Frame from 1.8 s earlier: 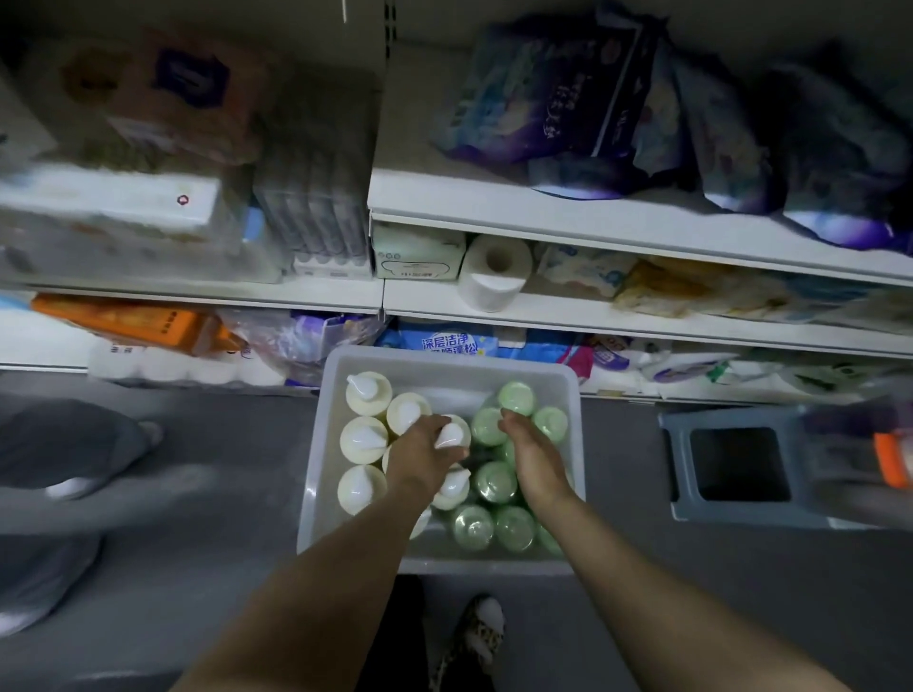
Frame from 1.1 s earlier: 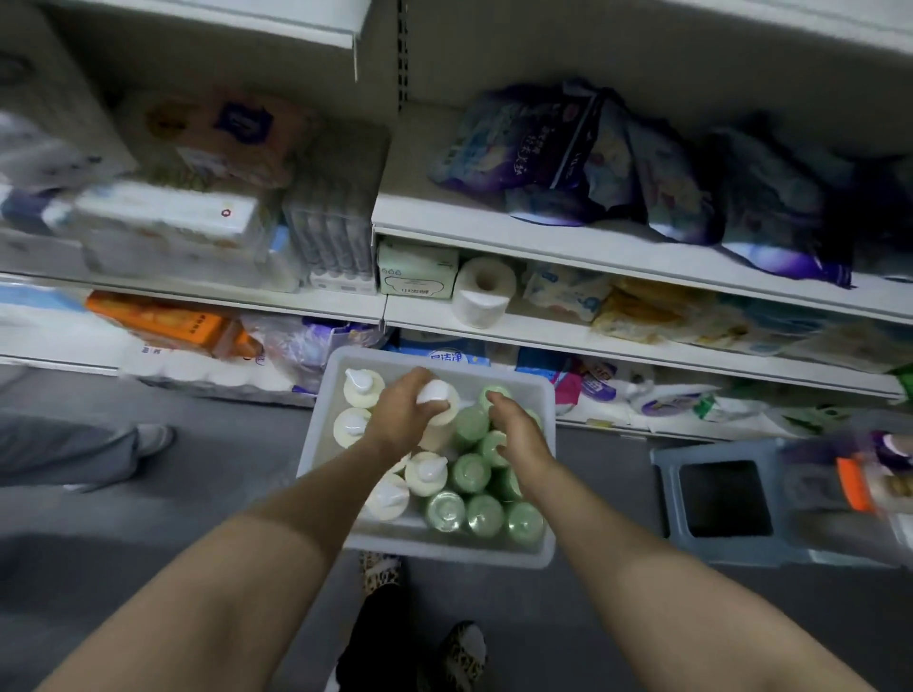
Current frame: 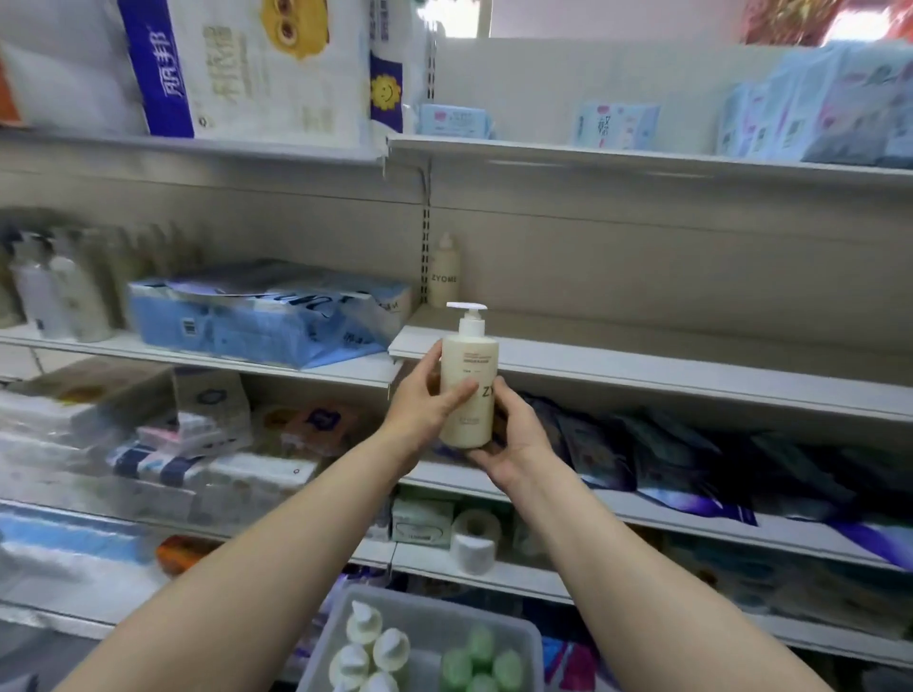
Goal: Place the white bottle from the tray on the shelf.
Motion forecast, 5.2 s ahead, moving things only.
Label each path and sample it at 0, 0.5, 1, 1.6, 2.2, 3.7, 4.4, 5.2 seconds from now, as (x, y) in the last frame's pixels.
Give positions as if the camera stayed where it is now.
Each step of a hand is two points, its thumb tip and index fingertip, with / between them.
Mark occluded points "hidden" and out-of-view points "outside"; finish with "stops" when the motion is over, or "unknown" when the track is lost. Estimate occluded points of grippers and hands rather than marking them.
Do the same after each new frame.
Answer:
white pump bottle: (468, 385) (437, 305) (435, 292) (437, 282) (436, 275) stops
left hand: (483, 379)/(461, 341) (443, 327)/(426, 285) (433, 303)/(426, 296) (431, 300)/(423, 290) (433, 288)/(430, 292) (436, 294)/(432, 299) (392, 455)/(389, 453) (404, 628)/(390, 616)
right hand: (487, 378)/(469, 388) (461, 304)/(446, 311) (458, 292)/(445, 301) (466, 291)/(454, 292) (459, 287)/(450, 288) (445, 290)/(442, 302) (432, 444)/(424, 448) (436, 620)/(434, 633)

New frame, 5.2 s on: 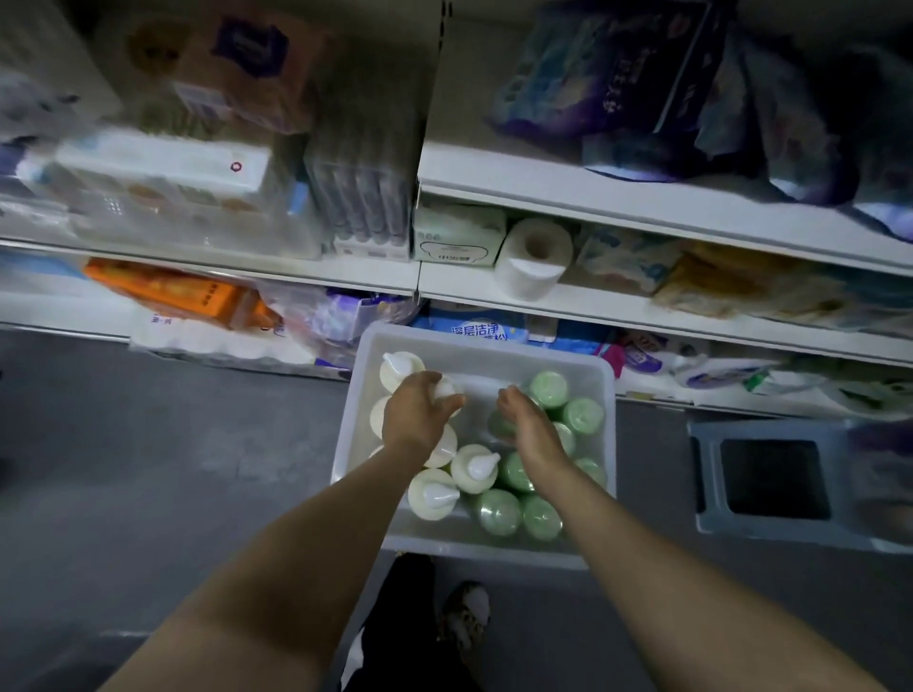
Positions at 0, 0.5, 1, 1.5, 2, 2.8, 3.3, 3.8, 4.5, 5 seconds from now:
white pump bottle: (441, 391) (445, 394) (496, 398) (692, 151) hidden outside outside stops
left hand: (463, 396)/(439, 376) (453, 400)/(434, 383) (508, 363)/(493, 345) outside unknown
right hand: (508, 390)/(498, 392) (508, 393)/(497, 396) (553, 368)/(534, 369) (781, 129)/(688, 156) unknown

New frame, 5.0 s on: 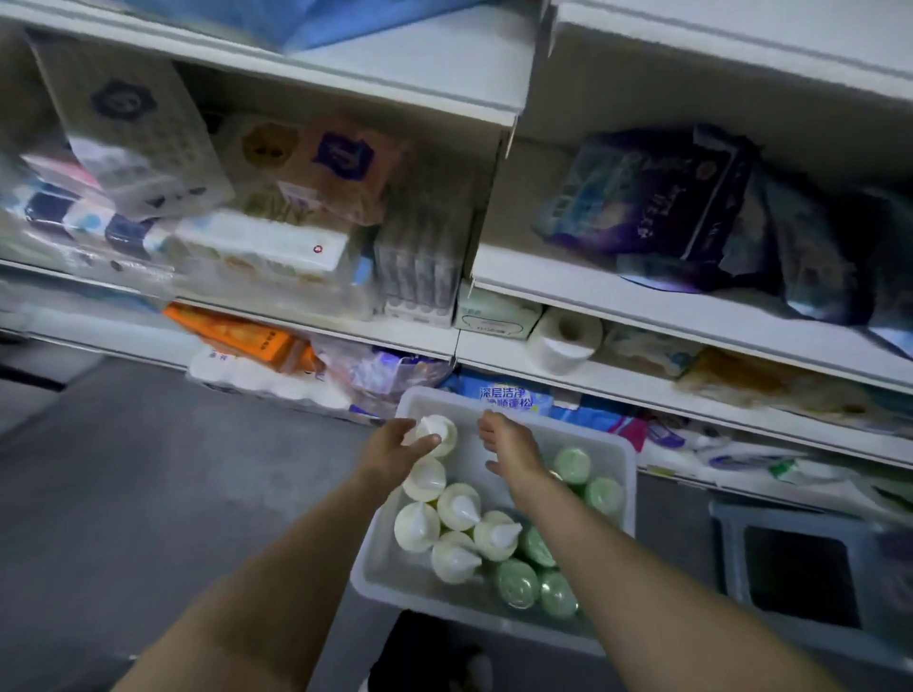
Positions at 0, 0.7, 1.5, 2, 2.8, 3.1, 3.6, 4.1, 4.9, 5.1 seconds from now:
white pump bottle: (434, 435) (437, 433) (674, 470) outside outside outside outside outside outside outside
left hand: (439, 439)/(415, 424) (450, 448)/(437, 421) (713, 372)/(660, 367) outside outside outside outside outside outside outside
right hand: (484, 417)/(473, 433) (457, 416)/(446, 428) (734, 426)/(673, 414) outside outside outside outside outside outside outside

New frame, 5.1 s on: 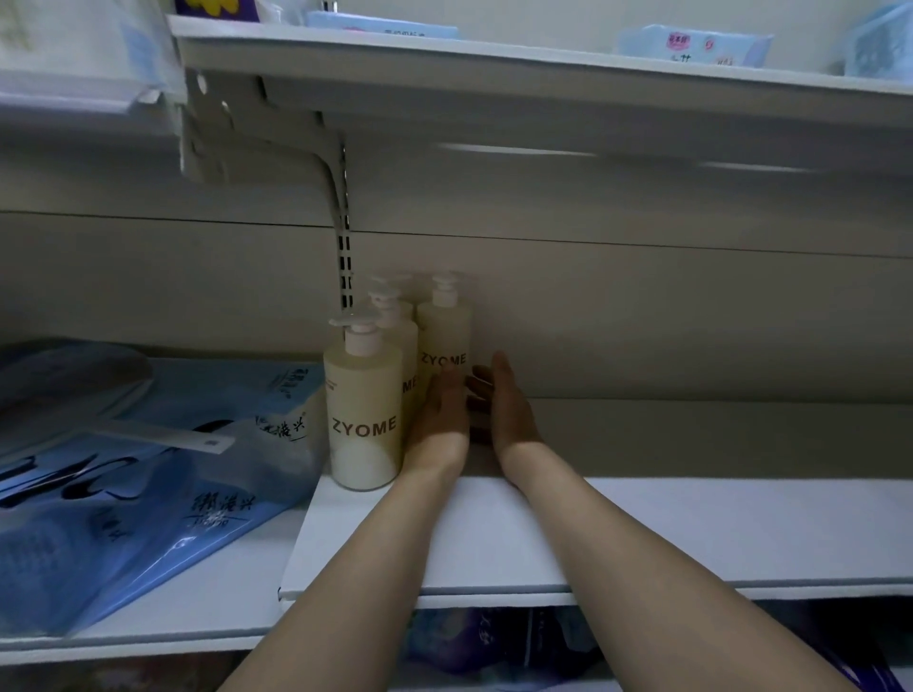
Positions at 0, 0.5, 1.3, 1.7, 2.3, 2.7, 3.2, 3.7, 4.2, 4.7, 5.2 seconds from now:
white pump bottle: outside outside outside outside outside outside outside outside (552, 499) (481, 389) (476, 389)
left hand: (444, 371)/(451, 376) (445, 429)/(452, 438) outside outside outside outside outside outside (561, 535)/(535, 446) (459, 438)/(453, 450) (456, 430)/(447, 438)
right hand: (494, 354)/(463, 368) (536, 443)/(509, 462) outside outside outside outside outside outside (610, 469)/(547, 474) (516, 373)/(483, 389) (534, 390)/(510, 402)

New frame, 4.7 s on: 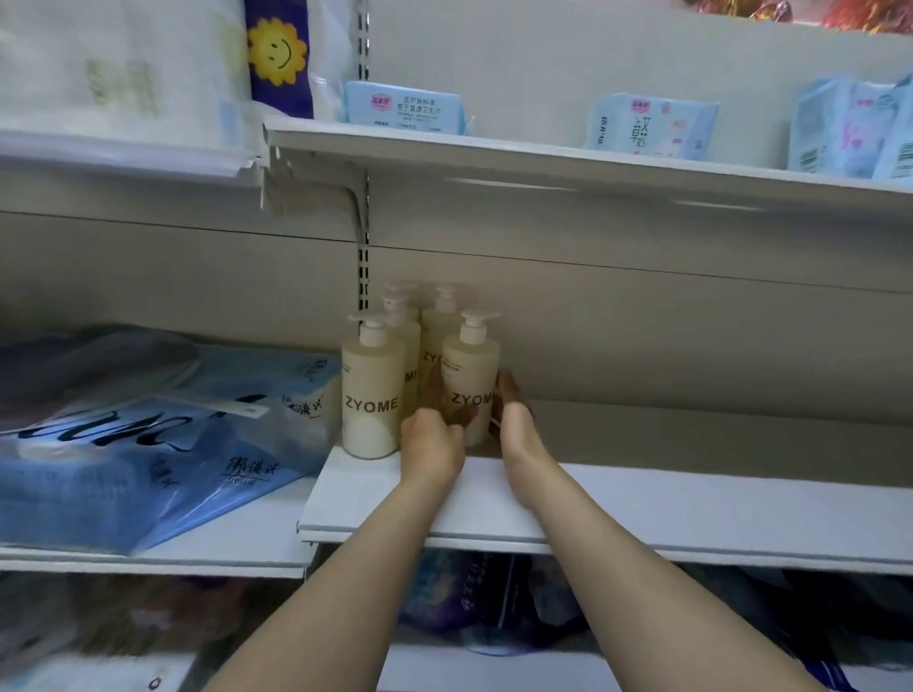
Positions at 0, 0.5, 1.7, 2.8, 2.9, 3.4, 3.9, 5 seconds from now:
white pump bottle: (469, 382) (464, 381) (444, 364) stops
left hand: (448, 423)/(443, 433) (446, 414)/(437, 419) (433, 407)/(429, 420) outside outside outside outside outside/(503, 669)
right hand: (497, 369)/(472, 382) (513, 384)/(492, 393) (493, 406)/(472, 427) outside outside outside outside outside

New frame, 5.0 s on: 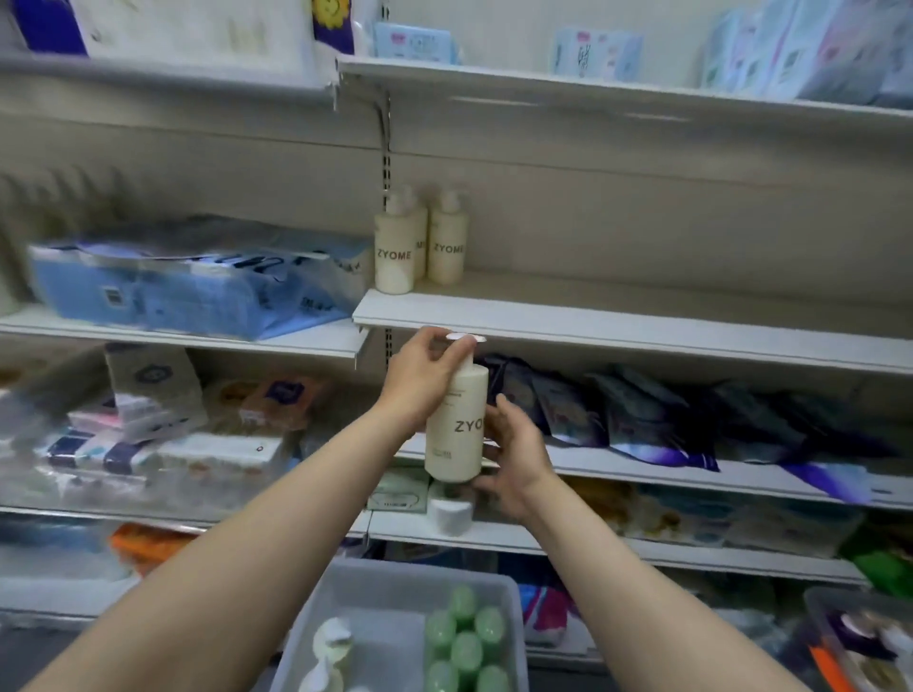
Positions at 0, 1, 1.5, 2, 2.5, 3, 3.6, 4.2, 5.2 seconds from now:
white pump bottle: (456, 417) (445, 267) (441, 252) (440, 262) stops
white pump bottle: (360, 683) (360, 683) (360, 683) (360, 683) (360, 683) (358, 691) outside (371, 679) (495, 448)
left hand: (471, 333)/(459, 339) (457, 295)/(438, 246) (445, 277)/(424, 268) (411, 311)/(400, 302) (366, 626)/(350, 617) (371, 690)/(352, 671) outside/(360, 684) (378, 665)/(365, 656) (496, 384)/(489, 408)
right hand: (494, 398)/(460, 408) (479, 264)/(456, 265) (464, 254)/(452, 265) (446, 322)/(451, 305) (427, 557)/(415, 577) (410, 655)/(407, 673) (414, 658)/(407, 677) (419, 648)/(415, 661) (520, 429)/(499, 438)

